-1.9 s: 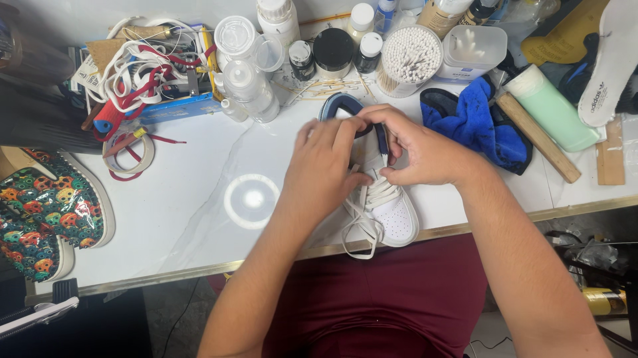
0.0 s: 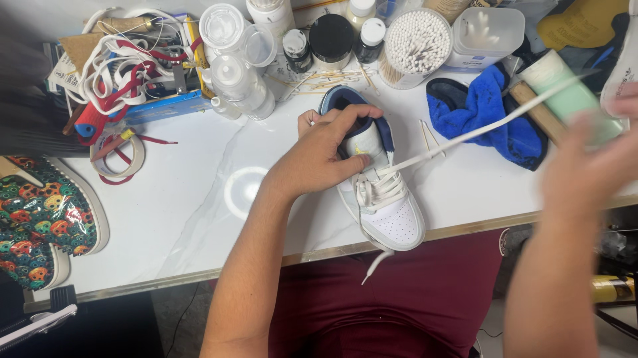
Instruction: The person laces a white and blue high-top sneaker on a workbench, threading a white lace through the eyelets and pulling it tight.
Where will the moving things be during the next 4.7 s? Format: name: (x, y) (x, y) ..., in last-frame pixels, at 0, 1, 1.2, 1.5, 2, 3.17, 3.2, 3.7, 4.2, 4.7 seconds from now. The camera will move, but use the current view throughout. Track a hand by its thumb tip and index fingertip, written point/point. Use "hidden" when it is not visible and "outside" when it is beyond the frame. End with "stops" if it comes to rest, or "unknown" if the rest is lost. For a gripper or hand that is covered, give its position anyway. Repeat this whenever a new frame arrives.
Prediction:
white and blue sneaker: (374, 169) (374, 165) (375, 164) (375, 164) (375, 162) (356, 166) (356, 166) (354, 168) (358, 170) (360, 167)
white shoelace: (387, 181) (389, 178) (387, 180) (381, 182) (383, 182) (363, 185) (362, 185) (361, 186) (370, 188) (375, 180)
left hand: (367, 167)/(380, 118) (368, 161)/(379, 114) (369, 176)/(379, 113) (366, 185)/(382, 114) (371, 177)/(386, 111) (363, 152)/(365, 106) (363, 153)/(364, 107) (361, 155)/(366, 117) (372, 149)/(371, 116) (364, 149)/(366, 117)
right hand: (517, 128)/(549, 114) (499, 132)/(513, 131) (417, 164)/(427, 137) (387, 177)/(386, 159) (391, 174)/(389, 165) (369, 175)/(373, 169) (368, 175)/(373, 169) (367, 169)/(375, 165) (570, 111)/(574, 108) (483, 152)/(452, 155)

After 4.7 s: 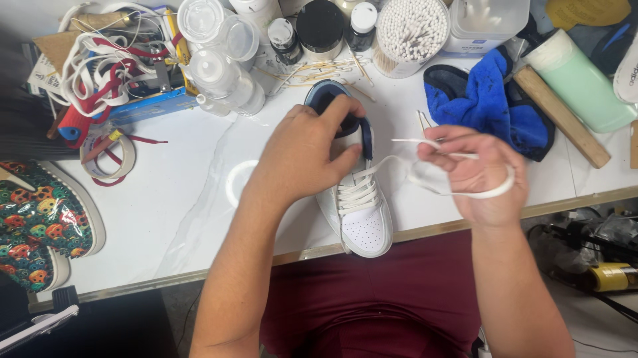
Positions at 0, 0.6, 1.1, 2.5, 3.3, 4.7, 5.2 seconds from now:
white and blue sneaker: (351, 170) (355, 172) (344, 176) (347, 186) (345, 184) (335, 200) (340, 174)
white shoelace: (368, 182) (372, 185) (358, 192) (369, 195) (367, 195) (352, 209) (339, 182)
left hand: (355, 150)/(355, 116) (355, 141)/(357, 106) (354, 149)/(352, 125) (355, 183)/(356, 162) (353, 204)/(353, 194) (337, 193)/(337, 181) (39, 187)/(37, 185)
right hand: (483, 150)/(450, 152) (382, 161)/(385, 154) (382, 168)/(390, 168) (375, 172)/(375, 129) (368, 167)/(365, 147) (350, 187)/(353, 178) (379, 176)/(351, 158)

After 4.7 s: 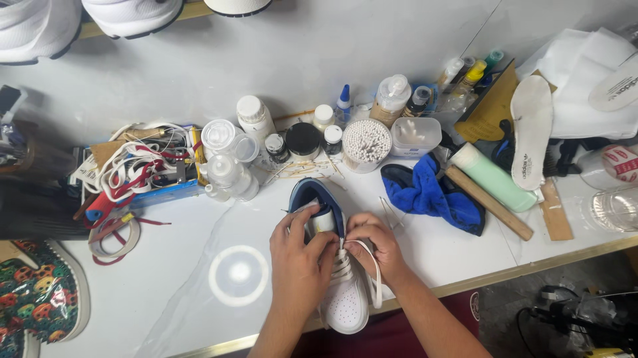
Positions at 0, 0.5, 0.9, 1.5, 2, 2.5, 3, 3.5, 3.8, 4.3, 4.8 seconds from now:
white and blue sneaker: (333, 256) (338, 234) (332, 240) (336, 237) stops
white shoelace: (347, 261) (335, 238) (329, 246) (340, 245) (336, 246) (332, 245) (325, 238) (334, 245) stops
left hand: (334, 246)/(333, 235) (106, 230)/(104, 229) (207, 230)/(200, 217) (327, 227)/(324, 218) (309, 201)/(310, 209) (282, 205)/(293, 207) (98, 305)/(114, 290) (58, 327)/(58, 302) (44, 324)/(44, 297) (82, 300)/(91, 289) (224, 263)/(222, 257)
right hand: (346, 245)/(348, 236) (370, 235)/(345, 218) (354, 233)/(348, 226) (354, 230)/(358, 227) (352, 234)/(353, 229) (359, 232)/(360, 229) (313, 284)/(330, 263) (390, 251)/(386, 241) (440, 187)/(438, 181) (378, 217)/(374, 200) (340, 238)/(336, 227)

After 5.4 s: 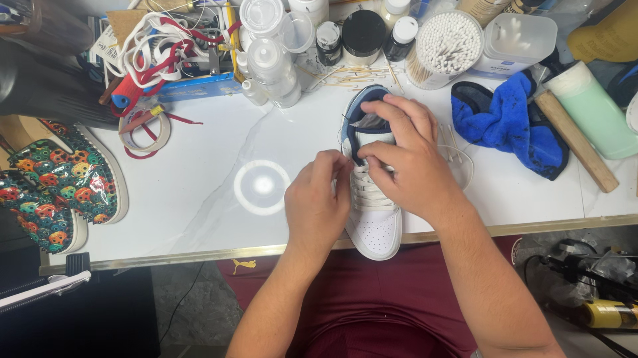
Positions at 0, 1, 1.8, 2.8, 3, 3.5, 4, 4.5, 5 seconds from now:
white shoelace: (370, 185) (379, 173) (378, 169) (382, 170) (383, 170) (376, 170) (376, 168) (375, 169) (383, 168)
left hand: (345, 165)/(339, 158) (367, 147)/(364, 145) (366, 146)/(363, 145) (361, 176)/(364, 158) (362, 173)/(362, 163) (356, 167)/(349, 159) (354, 158)/(351, 151) (347, 173)/(349, 160) (384, 157)/(380, 152)
right hand: (369, 163)/(366, 158) (381, 140)/(381, 130) (405, 124)/(398, 113) (391, 116)/(388, 113) (397, 111)/(392, 109) (397, 110)/(400, 103) (403, 107)/(406, 100) (402, 102)/(403, 99) (403, 108)/(404, 101)

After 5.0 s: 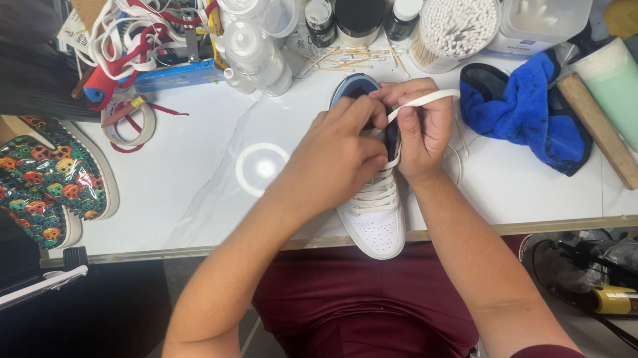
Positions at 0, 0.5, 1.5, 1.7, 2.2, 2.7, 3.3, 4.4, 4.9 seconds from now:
left hand: (381, 167)/(376, 160) (376, 176)/(378, 166) (379, 159)/(376, 153) (353, 176)/(350, 157) (356, 186)/(352, 178) (346, 173)/(350, 155) (374, 144)/(370, 121) (258, 177)/(250, 171) (340, 183)/(339, 174)
right hand: (405, 111)/(407, 101) (395, 101)/(396, 101) (401, 103)/(402, 100) (400, 104)/(400, 101) (401, 107)/(402, 102) (427, 101)/(429, 100) (388, 125)/(392, 119) (487, 205)/(478, 191) (443, 175)/(445, 170)

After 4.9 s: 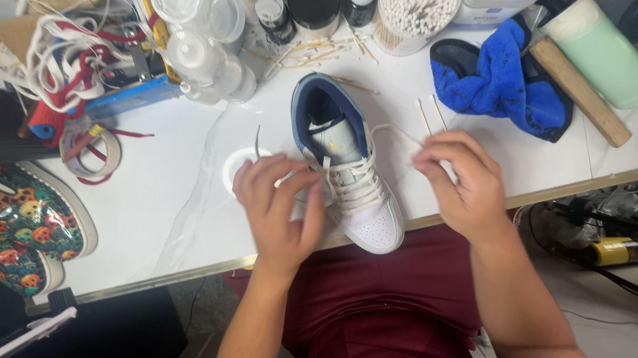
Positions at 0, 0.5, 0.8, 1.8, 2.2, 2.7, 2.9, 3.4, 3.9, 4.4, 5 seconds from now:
white shoelace: (355, 183) (366, 182) (366, 180) (363, 181) (344, 178) (337, 177) (336, 178) (345, 185) stops
left hand: (316, 184)/(312, 176) (355, 161)/(352, 149) (357, 161)/(354, 147) (356, 156)/(351, 146) (276, 161)/(271, 158) (46, 197)/(61, 198) (97, 154)/(97, 155) (336, 166)/(333, 153) (343, 145)/(334, 141) (345, 124)/(330, 127) (350, 121)/(340, 122)
right hand: (420, 161)/(421, 157) (383, 157)/(378, 144) (381, 156)/(388, 139) (371, 144)/(380, 134) (366, 132)/(352, 138) (364, 135)/(348, 135) (366, 142)/(350, 134) (366, 159)/(370, 156) (365, 152)/(370, 151) (366, 163)/(368, 149) (354, 176)/(366, 140)

